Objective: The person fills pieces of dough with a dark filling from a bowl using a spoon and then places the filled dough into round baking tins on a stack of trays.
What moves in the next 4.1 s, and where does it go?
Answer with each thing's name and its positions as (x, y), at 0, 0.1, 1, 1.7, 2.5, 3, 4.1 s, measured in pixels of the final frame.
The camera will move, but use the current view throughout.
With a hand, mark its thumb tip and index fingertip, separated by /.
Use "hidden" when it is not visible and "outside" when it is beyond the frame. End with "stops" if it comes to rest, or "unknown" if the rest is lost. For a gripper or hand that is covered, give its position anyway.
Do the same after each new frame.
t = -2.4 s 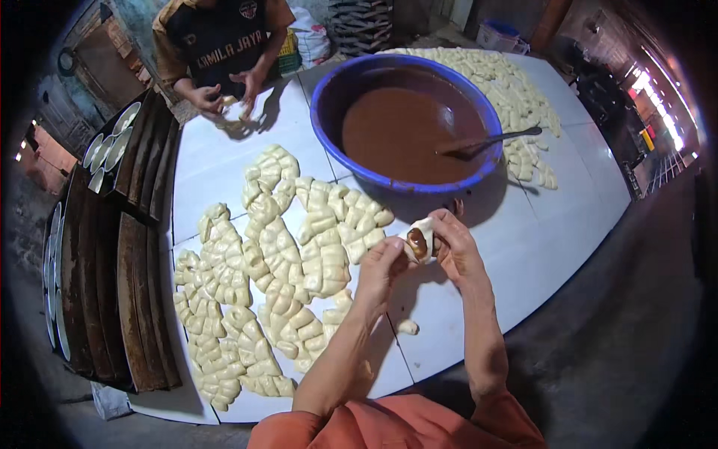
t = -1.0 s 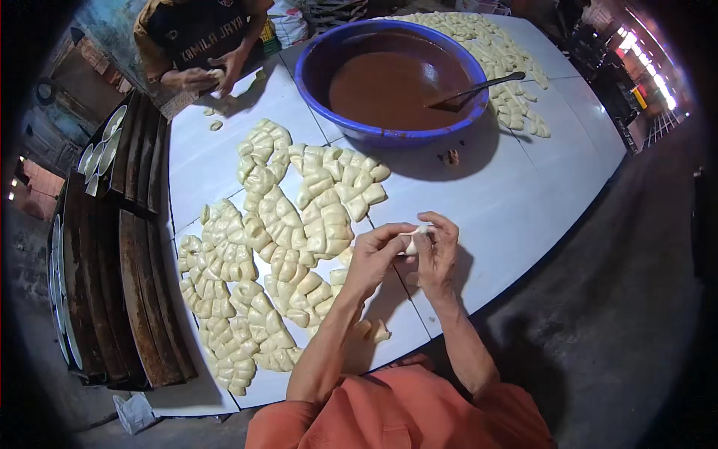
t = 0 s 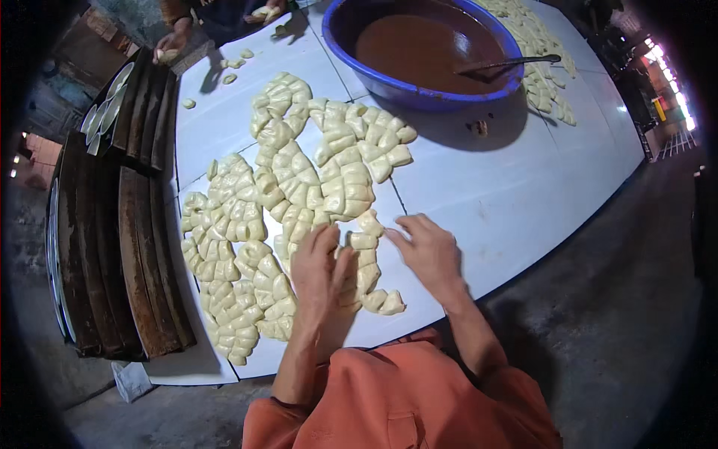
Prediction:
filled dough piece: (371, 223) (367, 220) (403, 228) (418, 203) (431, 80) (432, 177) (435, 223)
left hand: (349, 251)/(335, 229) (355, 258)/(343, 235) (399, 235)/(403, 223) (447, 208)/(415, 160) (398, 183)/(399, 174) (407, 174)/(417, 175) (427, 214)/(436, 207)
right hand: (393, 232)/(403, 221) (367, 223)/(379, 211) (405, 234)/(401, 224) (435, 187)/(428, 175) (418, 74)/(421, 80) (453, 165)/(444, 154) (433, 220)/(448, 208)

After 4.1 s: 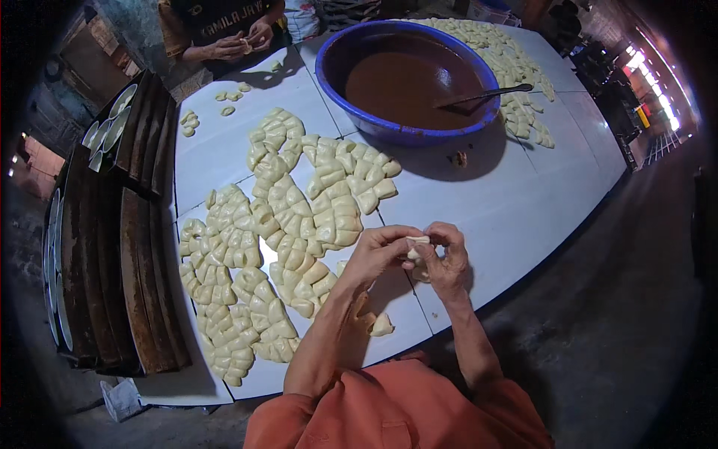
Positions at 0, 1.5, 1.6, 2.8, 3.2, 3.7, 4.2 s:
filled dough piece: (417, 248) (437, 245) (437, 245) hidden hidden hidden hidden
filled dough piece: hidden hidden hidden (421, 248) (409, 180) (410, 133) (414, 180)
left hand: (410, 240)/(419, 234) (398, 268)/(396, 234) (381, 269)/(378, 241) (409, 250)/(394, 216) (434, 193)/(401, 163) (398, 212)/(397, 206) (398, 187)/(410, 182)
right hand: (415, 246)/(429, 234) (441, 272)/(450, 254) (424, 292)/(432, 272) (413, 256)/(419, 234) (431, 158)/(428, 158) (404, 128)/(407, 131) (423, 156)/(419, 157)

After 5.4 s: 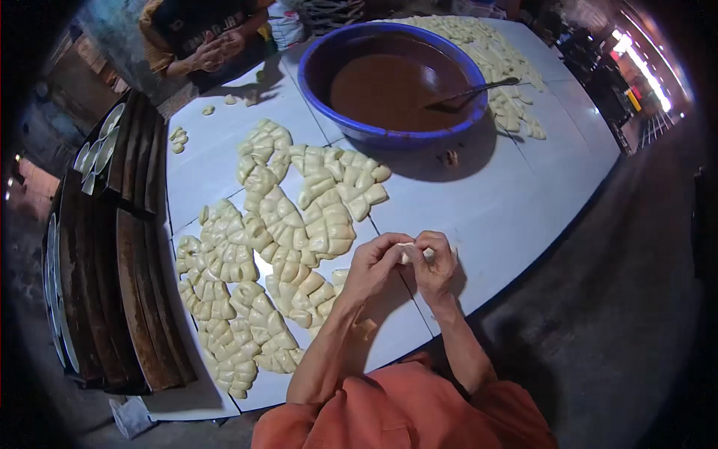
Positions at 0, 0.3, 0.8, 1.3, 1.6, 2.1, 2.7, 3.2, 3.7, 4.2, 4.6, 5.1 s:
filled dough piece: (408, 251) (413, 285) (440, 269) stops
filled dough piece: (365, 328) (365, 328) (365, 328) (369, 330) (441, 318) (383, 310) (410, 240) (412, 125) (413, 145) (409, 212) (404, 227) (415, 230)
left hand: (404, 250)/(411, 245) (405, 278)/(411, 277) (360, 282)/(355, 268) (350, 322)/(360, 309) (358, 322)/(362, 305) (377, 311)/(376, 305) (444, 252)/(415, 205) (411, 216)/(406, 205) (402, 180)/(411, 173) (394, 216)/(399, 212) (397, 209)/(401, 211) (410, 221)/(414, 216)
right hand: (409, 250)/(419, 242) (415, 292)/(421, 278) (450, 267)/(457, 268) (371, 333)/(366, 322) (446, 308)/(434, 296) (395, 304)/(389, 294) (425, 224)/(421, 219) (401, 112)/(403, 115) (411, 120)/(408, 128) (411, 231)/(413, 201) (409, 231)/(403, 222) (417, 219)/(423, 208)

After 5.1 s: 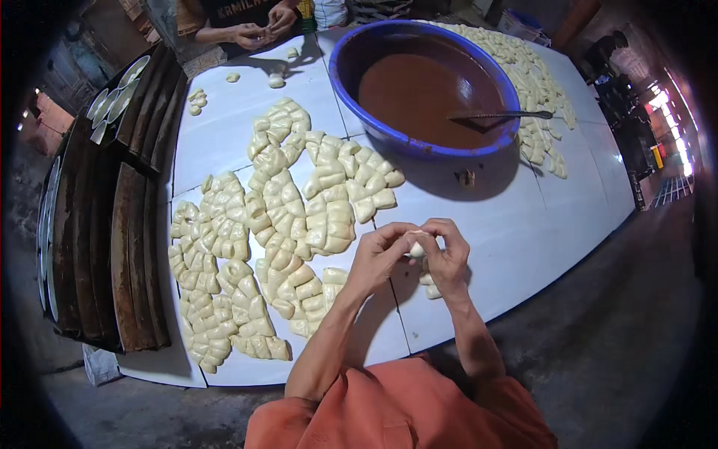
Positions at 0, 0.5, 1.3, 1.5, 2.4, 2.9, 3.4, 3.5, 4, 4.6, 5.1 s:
filled dough piece: (416, 246) (417, 266) (414, 273) stops
filled dough piece: (334, 276) (334, 276) (334, 276) (349, 281) (378, 262) (390, 263) (394, 259) (393, 261) (434, 122) (403, 136) (417, 175)
left hand: (414, 236)/(419, 231) (399, 252)/(399, 249) (340, 298)/(314, 267) (345, 297)/(329, 277) (383, 271)/(386, 264) (378, 272)/(378, 268) (399, 268)/(386, 227) (421, 274)/(405, 221) (398, 222)/(380, 194) (393, 228)/(394, 216) (402, 197)/(417, 193)
right hand: (421, 235)/(430, 225) (428, 265)/(423, 254) (345, 284)/(351, 266) (355, 283)/(357, 272) (396, 264)/(385, 244) (385, 265)/(387, 247) (392, 261)/(397, 238) (401, 250)/(401, 230) (439, 116)/(437, 113) (401, 132)/(407, 135) (426, 153)/(422, 150)

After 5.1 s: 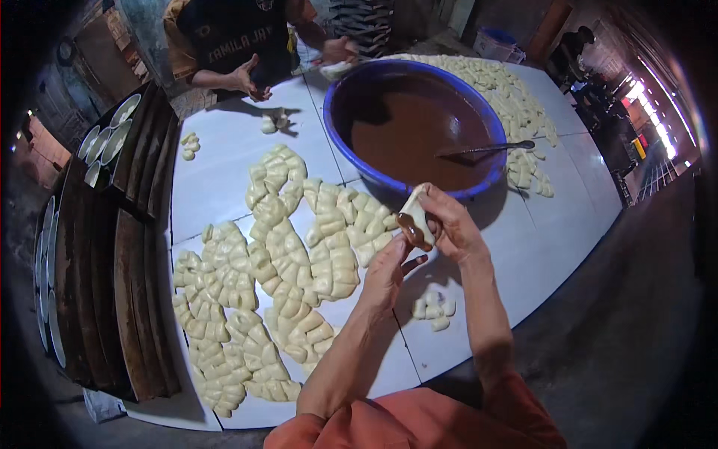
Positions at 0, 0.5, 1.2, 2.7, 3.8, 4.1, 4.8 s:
filled dough piece: (416, 221) (406, 278) (418, 295) hidden hidden hidden hidden
cluster of filled dough pieces: hidden hidden hidden (434, 310) (74, 308) (57, 243) hidden
left hand: (403, 242)/(416, 236) (398, 276)/(400, 269) (419, 299)/(423, 290) (419, 329)/(406, 290) (83, 335)/(54, 288) (57, 264)/(42, 223) (125, 437)/(104, 404)
right hand: (422, 198)/(418, 195) (408, 293)/(415, 270) (418, 306)/(421, 297) (450, 313)/(459, 293) (76, 305)/(68, 274) (55, 239)/(61, 224) (287, 313)/(295, 285)

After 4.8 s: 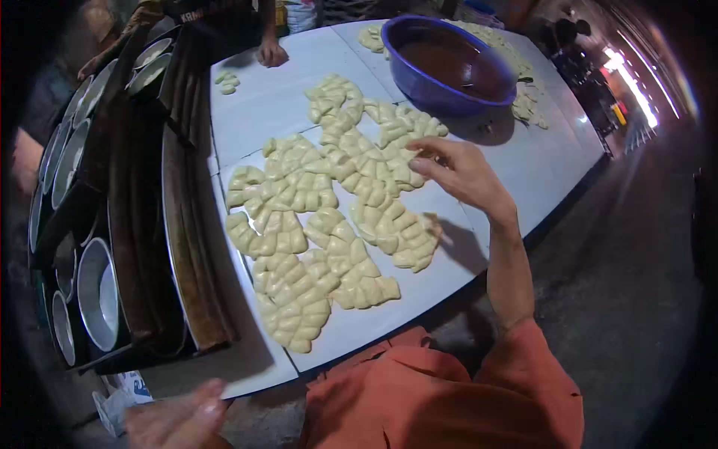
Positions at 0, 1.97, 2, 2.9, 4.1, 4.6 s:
filled dough piece: hidden (504, 197) (501, 194) (480, 164) (473, 146) (470, 172)
left hand: (198, 398)/(166, 331) (456, 231)/(450, 210) (459, 228)/(451, 204) (494, 165)/(474, 146) (461, 145)/(463, 147) (466, 156)/(462, 155)
right hand: (417, 165)/(414, 147) (508, 200)/(506, 195) (504, 197)/(503, 192) (492, 147)/(486, 146) (483, 140)/(477, 134) (467, 170)/(465, 165)

